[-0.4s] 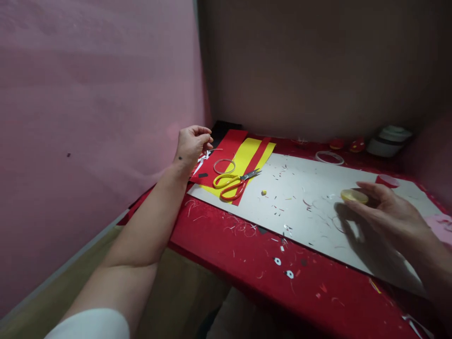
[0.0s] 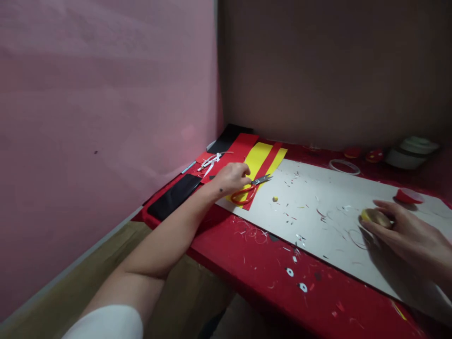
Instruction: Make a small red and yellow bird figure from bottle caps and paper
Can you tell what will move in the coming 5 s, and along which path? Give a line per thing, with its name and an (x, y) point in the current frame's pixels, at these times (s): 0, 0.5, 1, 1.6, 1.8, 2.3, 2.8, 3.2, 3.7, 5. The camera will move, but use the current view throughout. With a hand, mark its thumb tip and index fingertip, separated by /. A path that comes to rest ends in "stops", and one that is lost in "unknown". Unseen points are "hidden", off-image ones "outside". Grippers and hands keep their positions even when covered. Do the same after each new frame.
yellow and orange scissors: (251, 187) (248, 186) (247, 172) (249, 182) stops
left hand: (247, 179)/(248, 177) (242, 189)/(246, 186) (247, 181)/(246, 170) (239, 176)/(240, 175) (208, 161)/(205, 162) (202, 151)/(205, 151) (199, 154)/(197, 151) (212, 163)/(212, 162) (212, 163)/(215, 161) (200, 173)/(198, 173)
right hand: (360, 218)/(368, 208) (360, 204)/(354, 199) (294, 219)/(286, 219) (309, 219)/(304, 223) (313, 215)/(303, 217) (310, 218)/(307, 220) (304, 217)/(308, 222) (311, 212)/(306, 217) (307, 216)/(308, 220) (283, 200)/(278, 203)

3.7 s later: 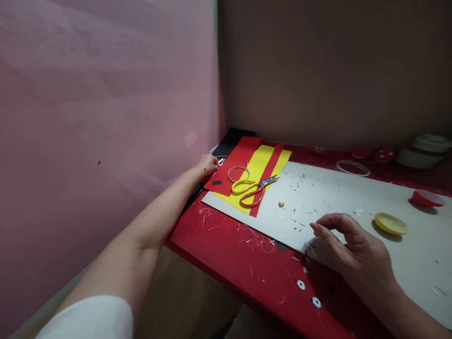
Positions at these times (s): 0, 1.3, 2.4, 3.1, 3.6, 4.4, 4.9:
white paper strip: hidden (297, 217) (294, 220) (294, 219) (304, 226) (323, 231) (307, 185)
thin red paper strip: hidden hidden hidden hidden (235, 154) (303, 189) (277, 164)
left hand: (216, 167)/(219, 166) (204, 178)/(202, 178) (219, 178)/(214, 181) (220, 164)/(220, 162) (232, 159)/(232, 157) (305, 199)/(299, 203) (287, 170)/(284, 175)
right hand: (318, 224)/(320, 228) (291, 208)/(286, 210) (287, 211)/(286, 212) (289, 209)/(285, 211) (293, 205)/(285, 207) (305, 212)/(299, 215) (318, 202)/(321, 200)

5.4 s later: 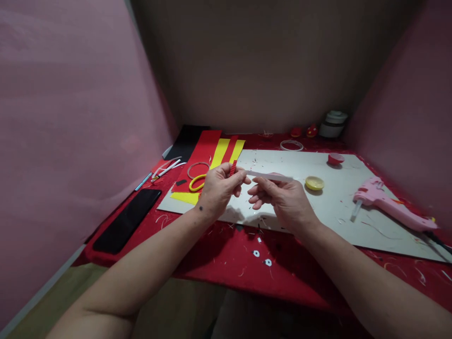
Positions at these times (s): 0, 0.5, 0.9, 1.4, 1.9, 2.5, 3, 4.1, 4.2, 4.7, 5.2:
yellow and orange scissors: (199, 182) (199, 182) (199, 182) (199, 182) (199, 182) (199, 182) (199, 182) (237, 187) (239, 188) (240, 190) (241, 191)
white paper strip: (263, 175) (265, 173) (275, 170) (280, 170) (273, 174) (255, 177) (262, 181) (264, 173) (265, 173) stops
thin red paper strip: (233, 169) (232, 173) (226, 179) (236, 189) (244, 204) (252, 208) stops
left hand: (247, 172)/(244, 176) (250, 179)/(245, 186) (245, 185)/(247, 171) (239, 179)/(245, 183) (245, 192)/(250, 202) (255, 189)/(252, 182) (255, 190)/(253, 180) (232, 202)/(229, 199) stops
right hand: (257, 177)/(254, 181) (266, 172)/(265, 178) (273, 169)/(277, 172) (277, 174)/(279, 170) (273, 174)/(272, 175) (259, 182)/(261, 179) (259, 179)/(264, 185) (266, 171)/(267, 175) (266, 171)/(266, 175) (265, 173)/(268, 176) (266, 175)/(267, 177)

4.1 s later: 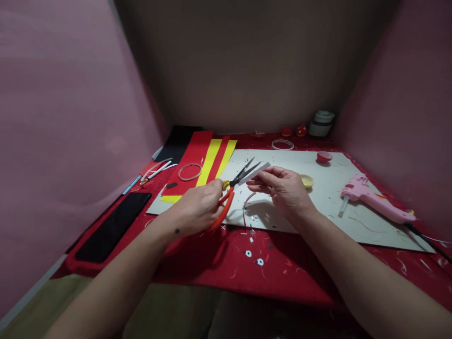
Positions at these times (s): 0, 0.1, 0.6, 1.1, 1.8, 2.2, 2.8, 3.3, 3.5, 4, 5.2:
yellow and orange scissors: (227, 187) (229, 189) (231, 191) (233, 192) (235, 193) (235, 194) (235, 195) (222, 169) (219, 170) (223, 172) (220, 194)
white paper strip: (254, 173) (255, 173) (256, 174) (258, 175) (256, 177) (255, 178) (255, 178) (254, 178) (252, 179) (253, 183) (265, 172)
left hand: (224, 203)/(220, 200) (225, 203)/(222, 203) (225, 203)/(222, 203) (223, 204)/(221, 202) (223, 208)/(224, 207) (224, 208)/(224, 207) (228, 206)/(224, 207) (241, 186)/(229, 184) (237, 190)/(228, 182) (240, 190)/(232, 183) (219, 208)/(213, 209)
right hand: (256, 171)/(257, 175) (256, 171)/(257, 174) (256, 173)/(259, 175) (257, 174)/(258, 176) (254, 179)/(255, 181) (253, 181)/(253, 183) (251, 183)/(252, 184) (254, 177)/(256, 182) (255, 176)/(257, 180) (241, 189)/(244, 192) (252, 178)/(255, 179)

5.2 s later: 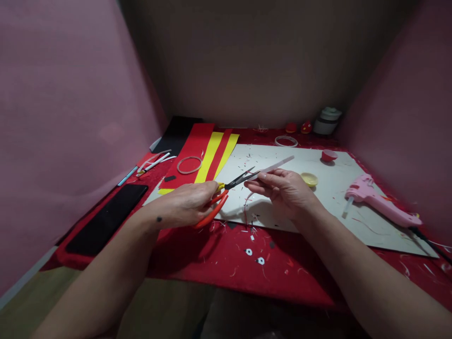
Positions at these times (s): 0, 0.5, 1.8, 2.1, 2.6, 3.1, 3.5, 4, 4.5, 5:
yellow and orange scissors: (222, 189) (224, 190) (226, 192) (227, 193) (226, 194) (227, 194) (230, 195) (222, 167) (217, 164) (225, 173)
white paper strip: (270, 169) (269, 169) (270, 171) (268, 173) (266, 174) (265, 176) (264, 177) (260, 179) (252, 175) (261, 179)
left hand: (219, 204)/(213, 205) (220, 205)/(213, 206) (221, 202)/(214, 206) (222, 206)/(212, 208) (221, 204)/(214, 208) (222, 204)/(216, 208) (225, 205)/(219, 209) (240, 191)/(228, 186) (233, 185)/(225, 178) (229, 187)/(223, 191)
right hand: (256, 174)/(259, 175) (255, 175)/(258, 176) (257, 176)/(260, 177) (253, 180)/(254, 181) (251, 183)/(255, 185) (249, 185)/(249, 186) (246, 187)/(245, 186) (246, 186)/(248, 191) (246, 189)/(246, 187) (251, 177)/(253, 184)

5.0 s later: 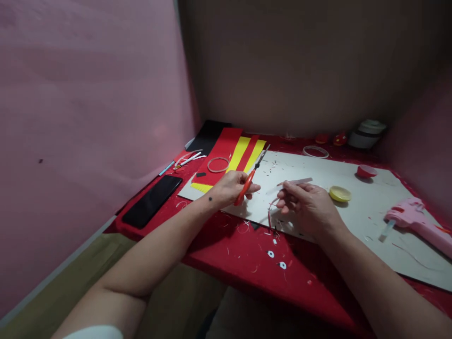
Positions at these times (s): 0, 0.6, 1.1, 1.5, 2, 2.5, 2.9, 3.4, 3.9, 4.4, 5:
yellow and orange scissors: (251, 175) (232, 177) (239, 178) (227, 181) stops
white paper strip: (290, 185) (292, 184) (303, 196) (308, 201) (312, 208) (310, 207) (308, 207) (298, 203) (291, 205) (298, 209) (295, 221)
thin plastic ring: (218, 165) (218, 165) (218, 165) (218, 165) (220, 170) (221, 175) (223, 181) (232, 184) (243, 188) (238, 184) (233, 178)
small wooden toothpick: hidden hidden hidden hidden (230, 158) (234, 158) (246, 162) (266, 186) (271, 190) (268, 187) (276, 199)
left hand: (256, 188)/(250, 191) (231, 184)/(223, 183) (246, 183)/(245, 183) (230, 156)/(230, 155) (229, 164)/(226, 163) (226, 161)/(227, 162) (235, 165)/(234, 165) (249, 185)/(249, 185) (256, 177)/(259, 169) (263, 189)/(262, 191) (267, 197)/(265, 201)
right hand: (281, 181)/(281, 188) (287, 182)/(288, 182) (294, 182)/(291, 186) (295, 181)/(292, 182) (298, 185)/(293, 187) (295, 186)/(291, 188) (293, 189)/(288, 191) (277, 190)/(278, 192) (272, 193)/(280, 202) (279, 200)/(276, 196) (270, 206)/(268, 213)

